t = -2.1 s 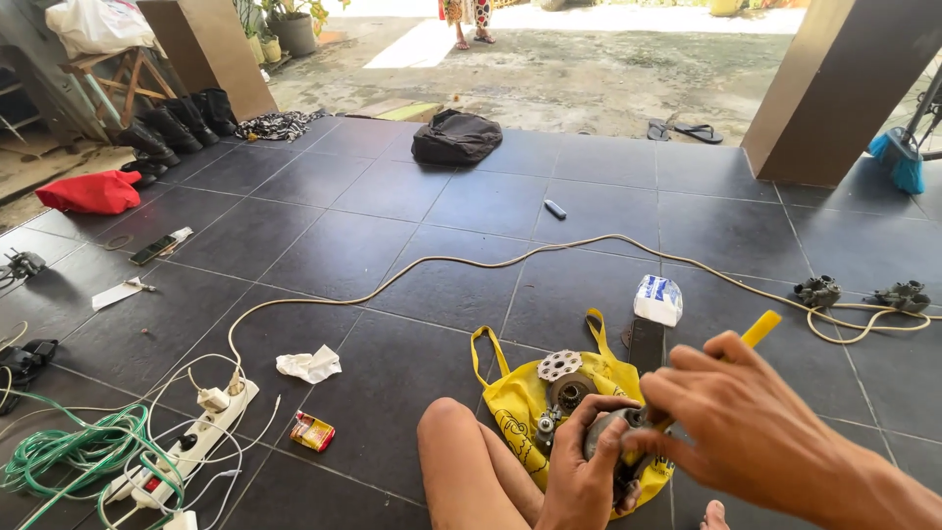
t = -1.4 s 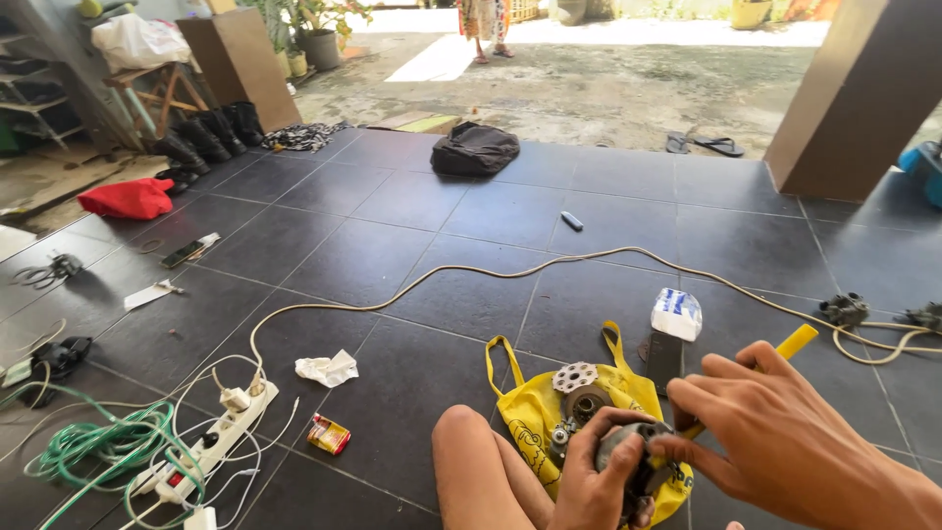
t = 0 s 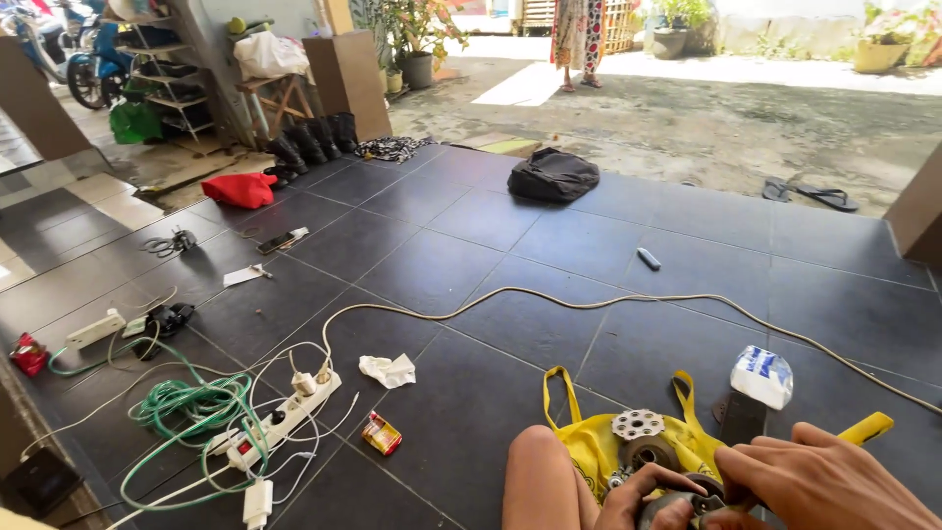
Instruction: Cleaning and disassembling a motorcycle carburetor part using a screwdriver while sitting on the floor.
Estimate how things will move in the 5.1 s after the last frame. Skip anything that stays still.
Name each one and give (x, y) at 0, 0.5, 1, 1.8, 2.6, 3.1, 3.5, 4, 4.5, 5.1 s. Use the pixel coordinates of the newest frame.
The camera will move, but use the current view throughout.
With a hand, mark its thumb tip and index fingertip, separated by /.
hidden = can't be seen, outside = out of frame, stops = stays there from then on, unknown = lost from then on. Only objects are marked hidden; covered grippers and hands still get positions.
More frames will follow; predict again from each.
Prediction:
dark metal carburetor: (684, 509) (676, 521) outside outside outside outside outside outside stops
yellow-handled screwdriver tool: (854, 436) (844, 442) (868, 457) outside (926, 477) outside (941, 491) outside (914, 490) outside
left hand: (687, 491)/(697, 486) (684, 494)/(697, 490) (702, 504)/(712, 504) outside (727, 524)/(741, 515) (731, 515)/(742, 510) (736, 519)/(748, 521) (728, 509)/(740, 517) (745, 528)/(745, 522) (741, 523)/(740, 519)
right hand: (701, 514)/(732, 498) outside/(713, 505) outside outside outside outside outside outside outside outside

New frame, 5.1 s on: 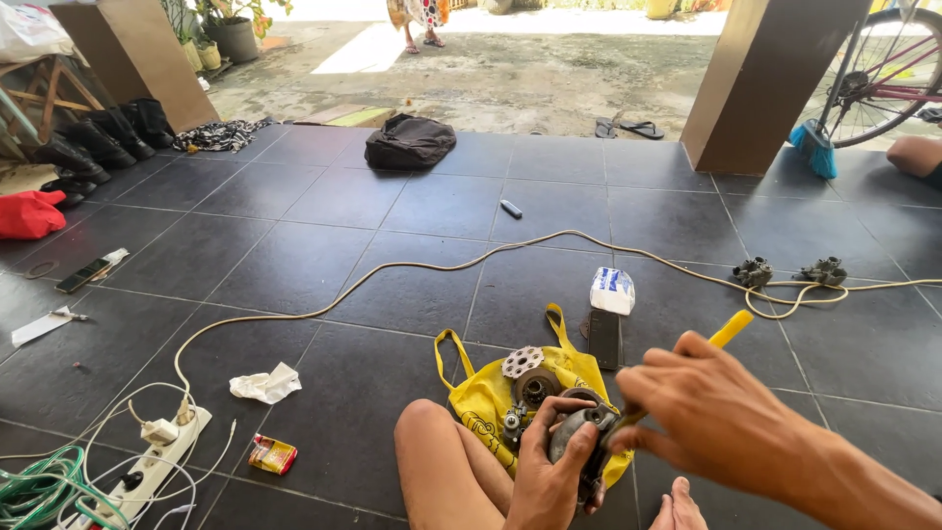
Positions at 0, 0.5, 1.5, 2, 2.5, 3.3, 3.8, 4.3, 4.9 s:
dark metal carburetor: (584, 443) (580, 442) (579, 446) (586, 452) (576, 443) (563, 442) (570, 443) (531, 416) (479, 406)
yellow-handled screwdriver tool: (723, 337) (721, 333) (720, 328) (711, 343) (714, 331) (686, 337) (691, 333) (626, 286) (550, 275)
left hand: (593, 420)/(594, 417) (585, 416)/(589, 409) (576, 415)/(584, 413) (587, 419)/(595, 417) (559, 406)/(573, 407) (537, 398)/(585, 419) (561, 410)/(585, 411) (507, 379)/(552, 373) (454, 374)/(496, 360)
right hand: (610, 453)/(641, 418) (607, 443)/(640, 411) (607, 437)/(635, 405) (596, 455)/(630, 427) (595, 447)/(616, 415) (577, 441)/(614, 418) (584, 443)/(618, 420) (543, 408)/(570, 372) (497, 403)/(513, 372)

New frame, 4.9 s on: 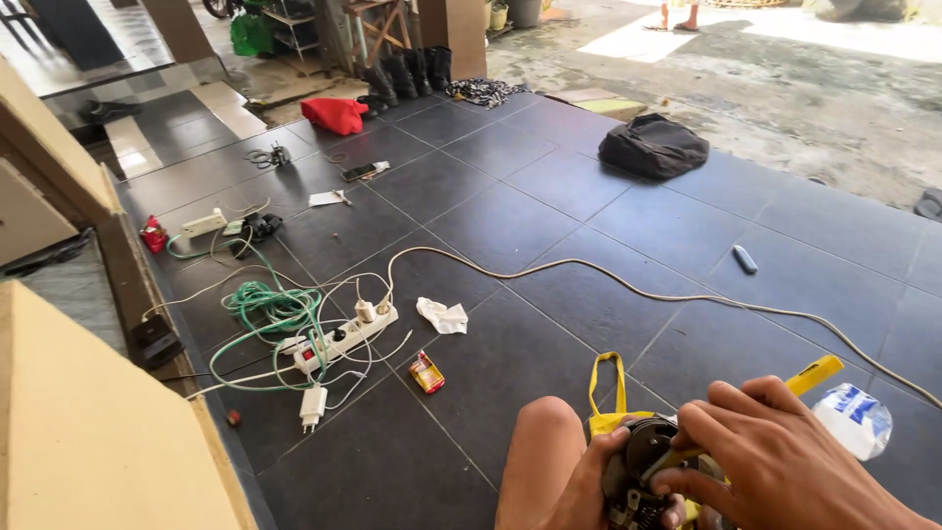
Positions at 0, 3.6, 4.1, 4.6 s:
dark metal carburetor: (642, 471) hidden hidden (674, 453)
yellow-handled screwdriver tool: (801, 384) hidden hidden (747, 466)

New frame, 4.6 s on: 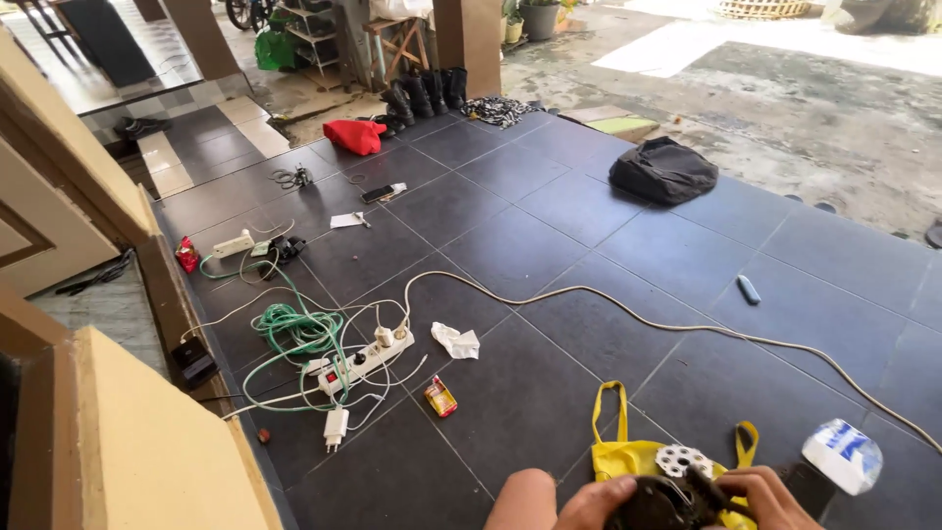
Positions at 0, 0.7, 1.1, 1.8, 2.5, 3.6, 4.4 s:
dark metal carburetor: (658, 508) outside outside outside outside outside outside
yellow-handled screwdriver tool: (729, 517) outside outside outside outside outside outside
left hand: (629, 470)/(662, 482) (714, 516)/outside outside outside outside outside outside
right hand: (697, 514)/(710, 483) outside outside outside outside outside outside

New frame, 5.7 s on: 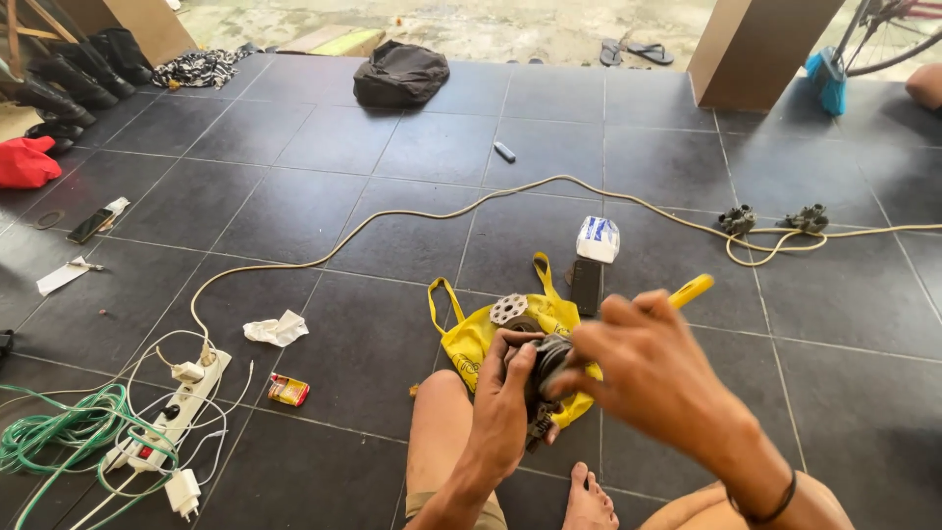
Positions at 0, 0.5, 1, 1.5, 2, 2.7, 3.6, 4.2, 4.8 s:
dark metal carburetor: (546, 378) (544, 376) (540, 370) (553, 367) (567, 366) (579, 377) (504, 384) (478, 396) (485, 395)
yellow-handled screwdriver tool: (681, 297) (692, 294) (681, 303) (722, 296) (722, 319) (730, 337) (650, 295) (599, 272) (594, 273)
left hand: (530, 346)/(539, 351) (525, 340)/(539, 345) (514, 335)/(529, 337) (530, 330)/(550, 335) (541, 327)/(558, 338) (564, 341)/(582, 350) (493, 358)/(513, 394) (469, 360)/(486, 375) (469, 362)/(477, 371)
right hand: (547, 380)/(589, 363) (555, 378)/(594, 356) (551, 383)/(590, 361) (583, 367)/(626, 356) (581, 386)/(624, 371) (586, 400)/(638, 387) (528, 387)/(580, 345) (500, 394)/(548, 347) (491, 390)/(537, 347)

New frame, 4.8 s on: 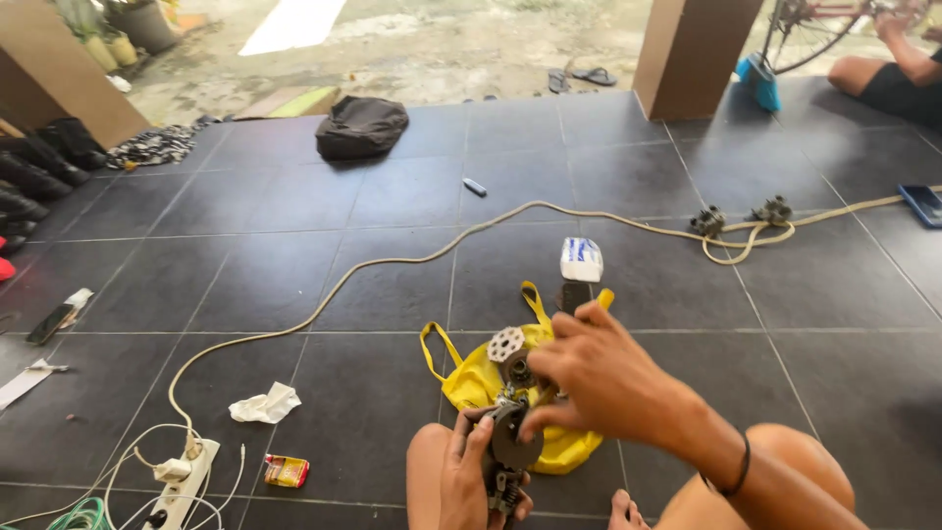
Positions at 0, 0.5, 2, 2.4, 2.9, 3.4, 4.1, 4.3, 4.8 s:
dark metal carburetor: (509, 449) (549, 453) (564, 454) (565, 451) (569, 449) (578, 435) (570, 458) (542, 454) (521, 449)
yellow-handled screwdriver tool: (602, 305) (651, 328) (673, 353) (700, 339) (699, 337) (720, 329) (663, 340) (642, 318) (619, 305)
left hand: (487, 415)/(495, 423) (535, 417)/(538, 422) (540, 403)/(582, 412) (540, 413)/(564, 411) (543, 411)/(562, 413) (557, 397)/(570, 406) (544, 418)/(540, 431) (520, 415)/(520, 425) (505, 420)/(505, 422)
right hand: (519, 446)/(557, 391) (559, 465)/(593, 414) (574, 486)/(614, 434) (586, 466)/(630, 419) (589, 461)/(631, 417) (592, 451)/(641, 405) (581, 472)/(607, 425) (565, 456)/(593, 406) (548, 444)/(576, 394)

